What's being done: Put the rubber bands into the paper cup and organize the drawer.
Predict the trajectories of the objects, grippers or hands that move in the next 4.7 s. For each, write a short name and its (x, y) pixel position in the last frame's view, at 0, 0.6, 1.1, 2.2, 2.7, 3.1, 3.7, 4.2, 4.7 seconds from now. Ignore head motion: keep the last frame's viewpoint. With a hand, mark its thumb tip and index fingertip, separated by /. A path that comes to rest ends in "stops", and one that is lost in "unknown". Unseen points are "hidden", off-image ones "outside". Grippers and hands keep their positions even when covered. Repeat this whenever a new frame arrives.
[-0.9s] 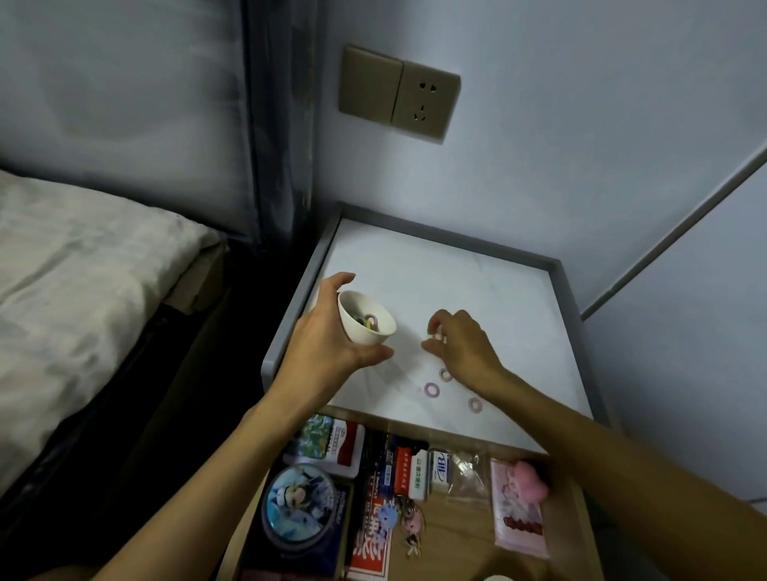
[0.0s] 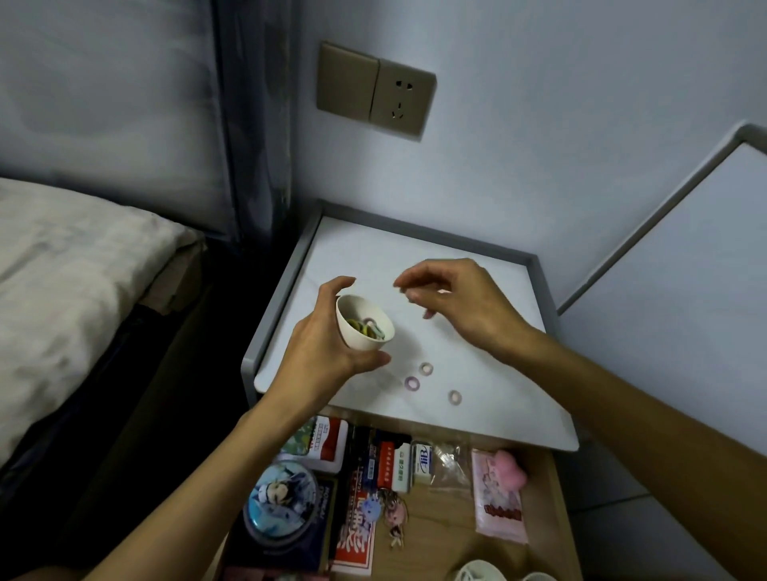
paper cup of colorful rubber bands: (364, 323) (366, 328) (374, 341) (404, 344) (439, 416) (425, 497) (421, 517) (435, 536) outside
left hand: (390, 357)/(355, 276) (391, 361)/(357, 281) (399, 378)/(368, 294) (427, 380)/(402, 316) (453, 463)/(437, 379) (437, 553)/(423, 448) (439, 576)/(419, 468) outside/(441, 496) (407, 567)/(403, 559)
right hand: (407, 292)/(396, 283) (401, 373)/(407, 365) (430, 344)/(422, 338) (486, 356)/(486, 355) (513, 547)/(512, 547) outside outside (442, 521)/(435, 523) (413, 570)/(418, 578)

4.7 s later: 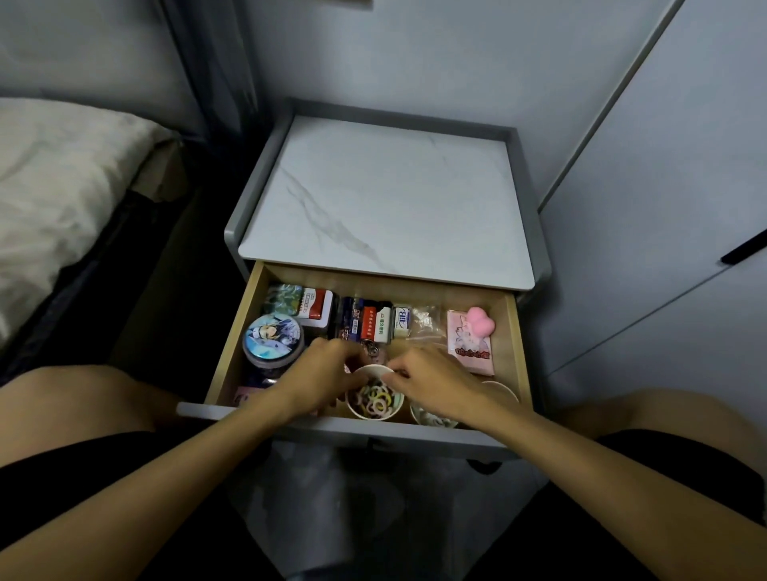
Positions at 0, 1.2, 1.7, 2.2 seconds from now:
wooden drawer with gray front: (369, 357) (372, 358) (377, 312) (383, 299)
left hand: (373, 373)/(370, 370) (372, 349)/(366, 335) (369, 286)/(359, 283) (367, 260)/(360, 256)
right hand: (376, 374)/(384, 384) (405, 442)/(409, 414) (406, 344)/(410, 302) (413, 280)/(409, 224)

